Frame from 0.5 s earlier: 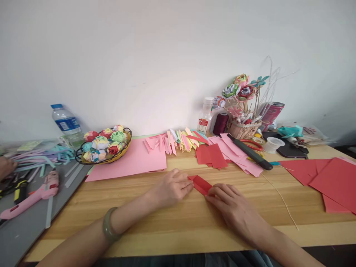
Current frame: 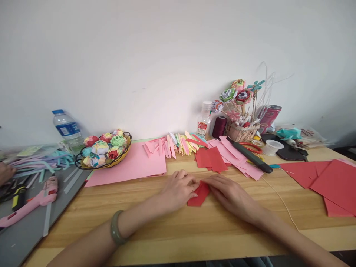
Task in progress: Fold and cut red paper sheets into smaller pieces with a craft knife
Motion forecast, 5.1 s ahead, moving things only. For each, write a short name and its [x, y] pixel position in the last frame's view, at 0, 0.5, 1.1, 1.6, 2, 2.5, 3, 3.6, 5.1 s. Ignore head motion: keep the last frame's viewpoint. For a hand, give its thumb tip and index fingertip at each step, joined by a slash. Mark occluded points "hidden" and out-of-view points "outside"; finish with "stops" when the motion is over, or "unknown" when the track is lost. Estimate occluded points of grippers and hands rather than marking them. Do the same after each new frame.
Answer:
small folded red paper: [199, 194] [195, 189] [196, 188] [196, 186] [195, 186] [195, 186] [197, 190] stops
left hand: [198, 194]/[198, 186] [187, 186]/[192, 186] [189, 191]/[188, 193] [187, 188]/[187, 192] [187, 187]/[187, 191] [186, 187]/[187, 185] [189, 206]/[199, 195] [191, 212]/[199, 197] [190, 214]/[197, 199]
right hand: [212, 188]/[201, 184] [209, 194]/[202, 189] [208, 191]/[205, 191] [206, 186]/[207, 191] [204, 183]/[208, 190] [203, 185]/[202, 183] [208, 201]/[198, 190] [206, 216]/[195, 191] [204, 218]/[192, 192]

